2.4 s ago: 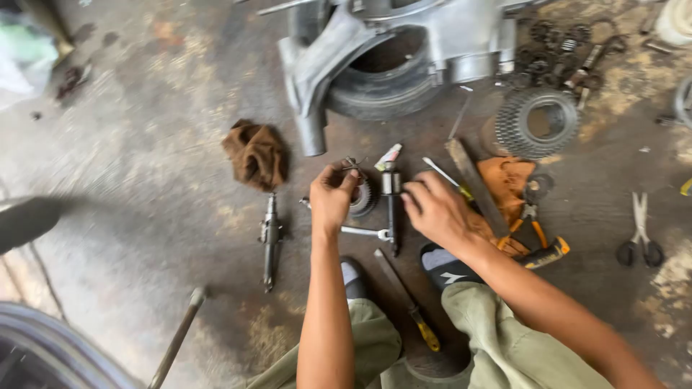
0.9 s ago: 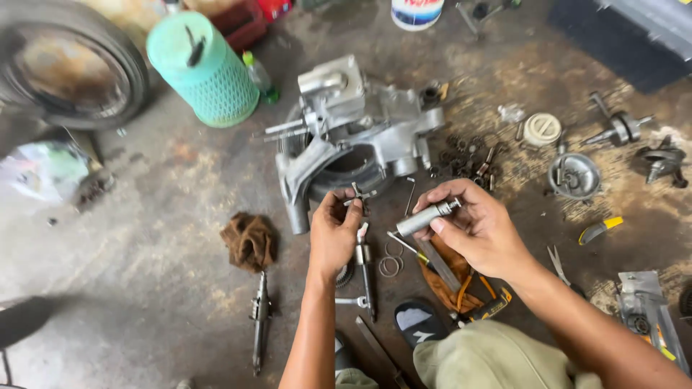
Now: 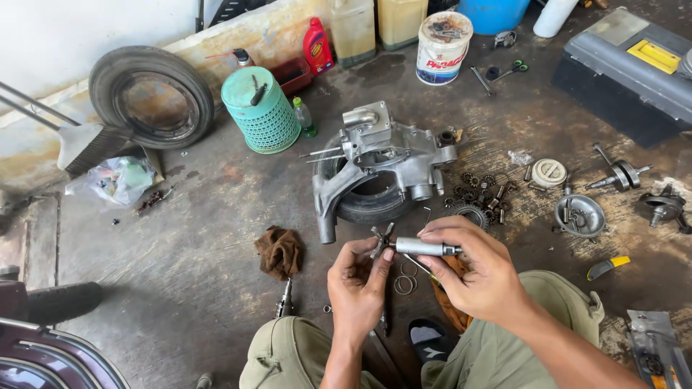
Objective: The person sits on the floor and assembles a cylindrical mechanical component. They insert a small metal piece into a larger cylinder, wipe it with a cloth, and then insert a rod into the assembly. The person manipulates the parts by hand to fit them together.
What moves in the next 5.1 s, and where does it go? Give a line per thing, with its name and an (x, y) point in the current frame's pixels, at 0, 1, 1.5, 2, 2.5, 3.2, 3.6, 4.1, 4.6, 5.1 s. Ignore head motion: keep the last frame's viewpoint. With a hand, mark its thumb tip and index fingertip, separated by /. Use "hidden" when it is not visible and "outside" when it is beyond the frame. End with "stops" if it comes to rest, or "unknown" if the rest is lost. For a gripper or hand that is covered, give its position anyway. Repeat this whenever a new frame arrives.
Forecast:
silver cylindrical metal shaft: (425, 247) (418, 247) (415, 250) (411, 249) (417, 259) (414, 264) (411, 270) (415, 269) (404, 257) (396, 247)
small cross-shaped metal piece: (383, 241) (386, 246) (387, 249) (388, 250) (411, 257) (408, 264) (404, 275) (408, 271) (394, 257) (387, 239)
left hand: (389, 256)/(381, 244) (387, 261)/(383, 245) (384, 263)/(382, 246) (385, 264)/(381, 247) (398, 275)/(374, 248) (385, 266)/(391, 242) (392, 261)/(392, 267) (375, 260)/(384, 244) (384, 254)/(384, 244) (341, 252)/(357, 225)
right hand: (424, 262)/(427, 240) (420, 257)/(411, 238) (415, 264)/(410, 241) (412, 263)/(400, 237) (415, 265)/(399, 254) (422, 270)/(391, 252) (418, 276)/(393, 265) (414, 277)/(393, 260) (409, 272)/(394, 249) (405, 260)/(392, 249)

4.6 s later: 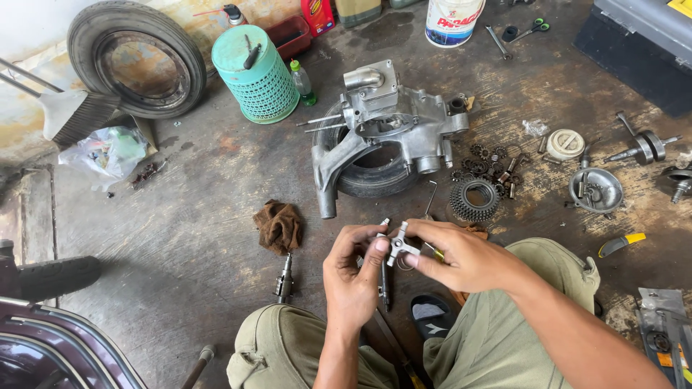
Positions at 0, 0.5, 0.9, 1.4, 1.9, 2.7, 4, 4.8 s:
silver cylindrical metal shaft: (409, 244) (400, 234) (407, 225) (411, 234) (418, 238) (413, 241) (418, 247) (408, 244)
small cross-shaped metal piece: (398, 244) (390, 225) (397, 216) (387, 231) (398, 238) (388, 237) (402, 250) (385, 239)
left hand: (386, 242)/(387, 230) (338, 240)/(356, 210) (337, 240)/(346, 235) (388, 245)/(384, 228) (401, 255)/(391, 233) (389, 251)/(383, 234) (405, 262)/(392, 239) (384, 247)/(385, 231)
right hand: (413, 260)/(397, 236) (410, 248)/(395, 235) (413, 237)/(402, 233) (411, 247)/(401, 224) (423, 251)/(418, 229) (404, 259)/(401, 218) (413, 259)/(420, 241) (413, 251)/(411, 234)

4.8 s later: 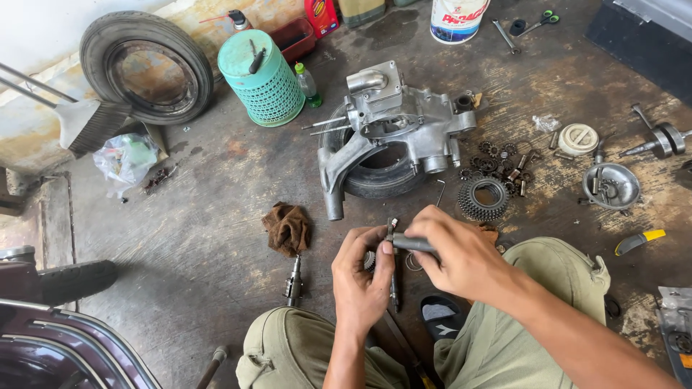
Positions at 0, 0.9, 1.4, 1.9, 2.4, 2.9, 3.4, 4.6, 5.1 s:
silver cylindrical metal shaft: (414, 243) (422, 251) (420, 252) (429, 240) (437, 228) (439, 221) (437, 221) (440, 224) (435, 225)
small cross-shaped metal piece: (390, 239) (400, 244) (393, 243) (392, 235) (409, 243) (415, 244) (421, 246) (433, 248) (427, 249)
left hand: (388, 246)/(389, 231) (397, 252)/(403, 238) (394, 250)/(400, 234) (390, 244)/(395, 225) (405, 254)/(409, 224) (426, 270)/(411, 222) (413, 261)/(413, 229) (422, 252)/(419, 232) (444, 261)/(423, 239)
right hand: (419, 250)/(416, 233) (420, 263)/(414, 244) (420, 261)/(422, 244) (418, 250)/(425, 221) (434, 231)/(434, 218) (446, 208)/(438, 218) (450, 194)/(433, 218) (447, 190)/(431, 220) (440, 194)/(428, 223)

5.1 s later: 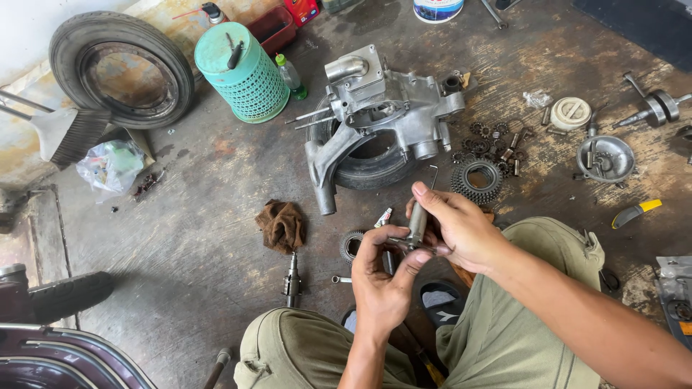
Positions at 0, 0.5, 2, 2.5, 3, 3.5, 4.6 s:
silver cylindrical metal shaft: (418, 219) (424, 215) (423, 235) (425, 205) (410, 210) (412, 210) (401, 223)
small cross-shaped metal piece: (412, 244) (404, 241) (413, 245) (404, 224) (399, 220) (405, 222) (394, 245)
left hand: (428, 256)/(407, 235) (433, 273)/(393, 211) (419, 253)/(408, 231) (427, 250)/(390, 218) (405, 249)/(382, 223) (417, 258)/(373, 218) (370, 234)/(383, 231)
right hand: (421, 187)/(412, 218) (431, 195)/(423, 208) (445, 184)/(459, 212) (441, 199)/(444, 182) (417, 198)/(411, 186) (420, 196)/(413, 185) (404, 214)/(394, 199)

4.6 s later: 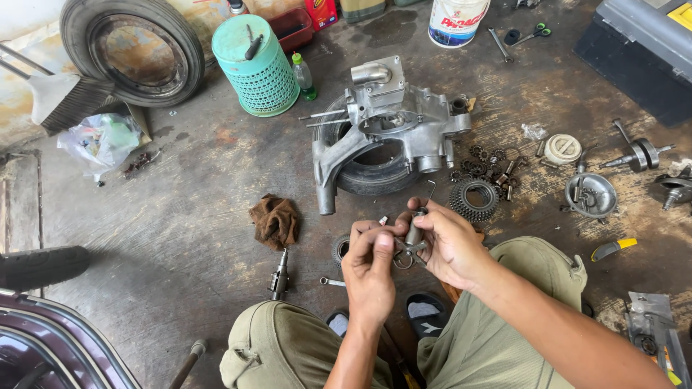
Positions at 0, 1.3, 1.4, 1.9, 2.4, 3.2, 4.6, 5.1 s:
small cross-shaped metal piece: (410, 250) (378, 238) (377, 236) (380, 236) (377, 234) (381, 243) (395, 251) (399, 246)
left hand: (391, 236)/(403, 235) (371, 234)/(396, 226) (370, 234)/(389, 235) (371, 235)/(395, 233) (380, 245)/(386, 228) (391, 256)/(386, 230) (419, 263)/(398, 233) (417, 255)/(392, 226)
right hand: (421, 221)/(412, 205) (404, 249)/(415, 226) (407, 244)/(418, 223) (409, 244)/(417, 219) (415, 241)/(418, 204) (423, 247)/(425, 207) (429, 216)/(419, 195) (442, 204)/(421, 185)

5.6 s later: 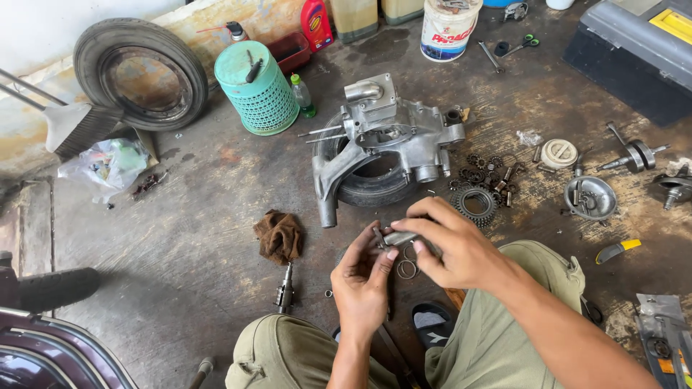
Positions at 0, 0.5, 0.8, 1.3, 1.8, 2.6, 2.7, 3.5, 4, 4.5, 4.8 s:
silver cylindrical metal shaft: (402, 237) (404, 249) (404, 249) (408, 253) (403, 281) (421, 259) (421, 259) (420, 235) (419, 236) (399, 244) (401, 246)
small cross-shaped metal piece: (382, 241) (390, 248) (390, 248) (385, 247) (389, 256) (394, 248) (394, 248) (392, 252) (385, 244) (367, 246) (370, 248)
left hand: (394, 255)/(378, 226) (395, 264)/(389, 240) (395, 264)/(389, 242) (390, 262)/(388, 238) (382, 267)/(396, 248) (387, 261)/(399, 254) (387, 260)/(399, 246) (384, 251)/(398, 247) (386, 248)/(388, 245) (372, 249)/(368, 245) (376, 250)/(372, 246)
right hand: (419, 245)/(397, 226) (404, 253)/(398, 234) (404, 256)/(398, 238) (404, 266)/(398, 238) (404, 282)/(405, 262) (397, 274)/(417, 247) (396, 277)/(417, 239) (415, 257)/(407, 234) (416, 254)/(414, 229) (402, 257)/(398, 235) (409, 248)/(401, 244)

